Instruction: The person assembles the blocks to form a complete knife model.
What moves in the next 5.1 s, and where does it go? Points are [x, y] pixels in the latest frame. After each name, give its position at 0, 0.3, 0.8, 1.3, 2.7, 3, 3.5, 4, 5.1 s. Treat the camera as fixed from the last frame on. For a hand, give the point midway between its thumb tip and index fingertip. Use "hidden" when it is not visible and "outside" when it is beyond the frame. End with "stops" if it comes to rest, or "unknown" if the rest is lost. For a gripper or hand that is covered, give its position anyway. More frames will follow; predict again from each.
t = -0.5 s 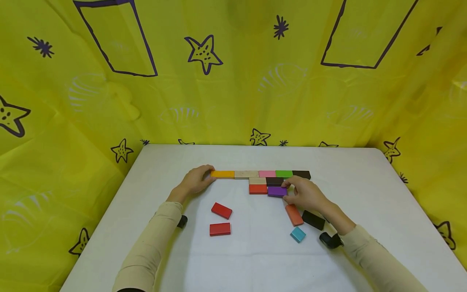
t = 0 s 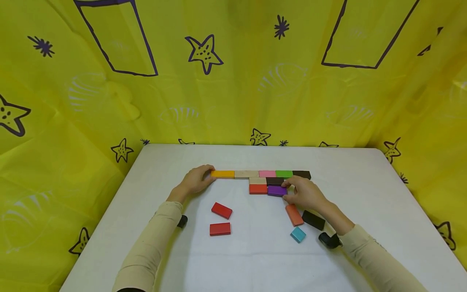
salmon orange block: [294, 215] [294, 215] [294, 215] [294, 215] [294, 215] [294, 215] [294, 215] [293, 213] [288, 207]
right hand: [287, 193] [287, 194] [286, 193] [286, 192] [292, 205] [295, 208] [299, 218] [298, 218] [298, 213]

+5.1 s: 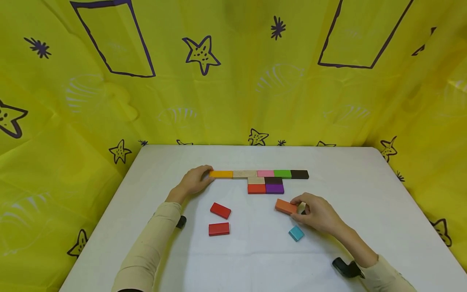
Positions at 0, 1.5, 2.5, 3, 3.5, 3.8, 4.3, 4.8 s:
salmon orange block: [286, 207] [262, 200] [259, 199] stops
right hand: [296, 212] [272, 203] stops

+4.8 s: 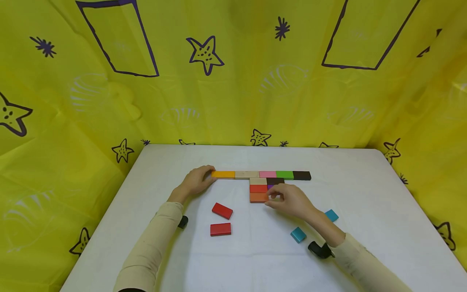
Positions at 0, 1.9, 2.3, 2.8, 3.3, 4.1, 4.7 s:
black block: hidden [314, 220] [315, 218] [315, 218] [312, 218] [298, 208] [288, 205]
right hand: [271, 202] [321, 217] [323, 223] [322, 225] [321, 222] [308, 213] [297, 209]

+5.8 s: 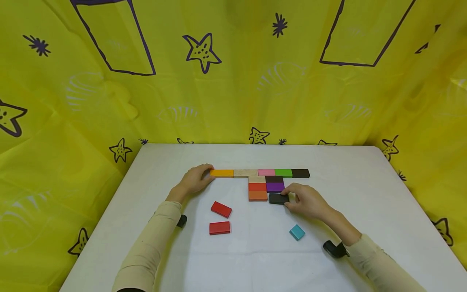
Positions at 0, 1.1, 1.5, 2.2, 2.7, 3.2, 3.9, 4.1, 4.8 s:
right hand: [288, 200] [287, 200] [286, 199] [285, 198] [273, 202] [256, 206] [238, 210] [234, 211] [230, 213]

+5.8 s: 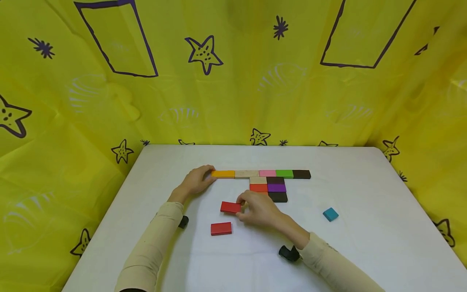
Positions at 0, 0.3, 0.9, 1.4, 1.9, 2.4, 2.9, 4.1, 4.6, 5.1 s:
red block: [231, 208] [235, 207] [249, 204] [260, 200] [274, 196] [284, 193] [294, 189] [295, 186] stops
right hand: [240, 210] [245, 210] [259, 209] [271, 205] [285, 200] [296, 198] [305, 194] [306, 188] [305, 187] [303, 185]

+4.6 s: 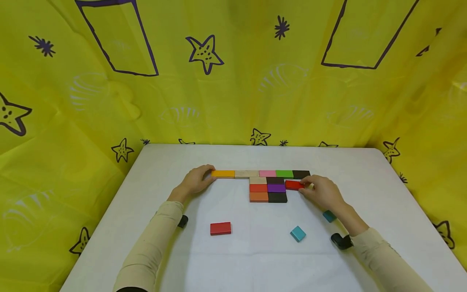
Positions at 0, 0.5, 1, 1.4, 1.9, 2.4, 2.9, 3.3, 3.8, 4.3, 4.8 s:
right hand: [305, 188] [303, 186] [303, 185] [303, 186] [298, 187] [280, 197] [264, 206] [251, 215] [239, 225] [231, 229] [230, 230]

